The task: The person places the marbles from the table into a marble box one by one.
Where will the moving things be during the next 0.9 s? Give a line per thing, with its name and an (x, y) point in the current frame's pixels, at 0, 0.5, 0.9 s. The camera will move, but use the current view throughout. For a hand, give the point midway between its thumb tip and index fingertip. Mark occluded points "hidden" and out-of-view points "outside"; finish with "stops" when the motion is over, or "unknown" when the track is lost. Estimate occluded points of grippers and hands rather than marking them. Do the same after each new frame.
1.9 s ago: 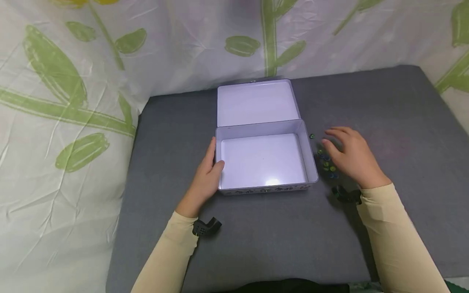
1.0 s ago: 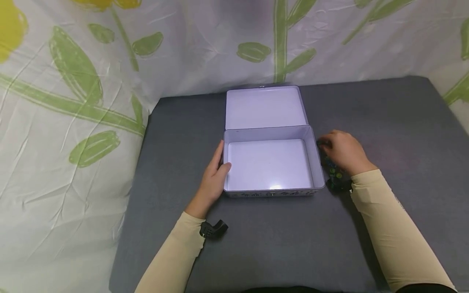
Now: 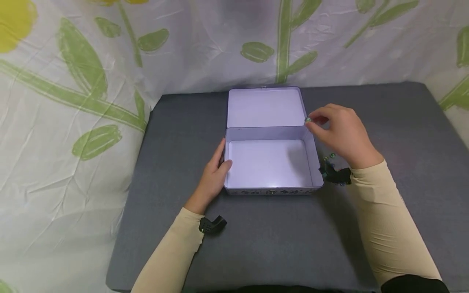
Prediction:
green glass marble: (308, 120) (267, 123) (247, 125)
right hand: (303, 123) (263, 125) (243, 127)

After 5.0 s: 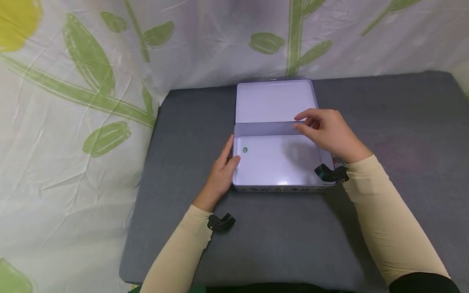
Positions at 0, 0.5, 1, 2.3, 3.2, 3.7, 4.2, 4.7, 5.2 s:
green glass marble: (346, 151) (346, 151) (346, 151) (347, 151) (327, 125) (307, 124) (287, 121) (266, 123) (249, 135)
right hand: (290, 125) (322, 121) (333, 138) (339, 151) (320, 129) (302, 129) (283, 125) (261, 127) (244, 139)

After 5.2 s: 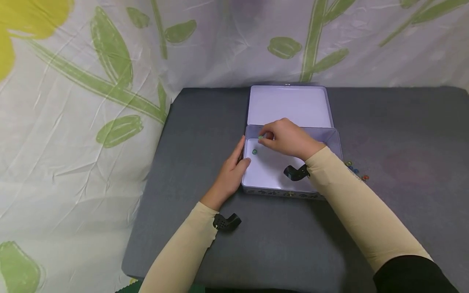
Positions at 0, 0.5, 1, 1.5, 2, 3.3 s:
green glass marble: (261, 138) (260, 147) (260, 151) stops
right hand: (256, 141) (255, 148) (255, 151) (254, 151) (258, 142) (311, 133)

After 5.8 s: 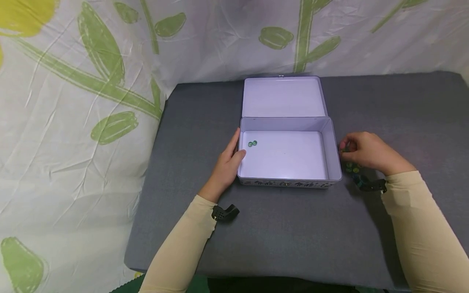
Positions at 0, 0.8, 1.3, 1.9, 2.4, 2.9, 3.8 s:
red glass marble: (341, 151) (339, 128) (310, 120) (276, 123) (261, 132) (258, 137) (259, 140)
right hand: (336, 152) (332, 130) (305, 123) (271, 127) (256, 135) (255, 139) (254, 141)

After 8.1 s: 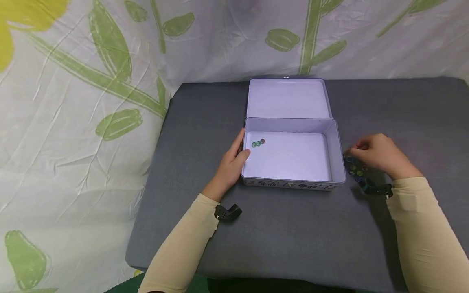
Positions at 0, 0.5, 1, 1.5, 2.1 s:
yellow-green glass marble: (347, 152) (341, 128) (298, 122) (270, 128) (266, 135)
right hand: (344, 151) (336, 131) (296, 124) (268, 130) (263, 136)

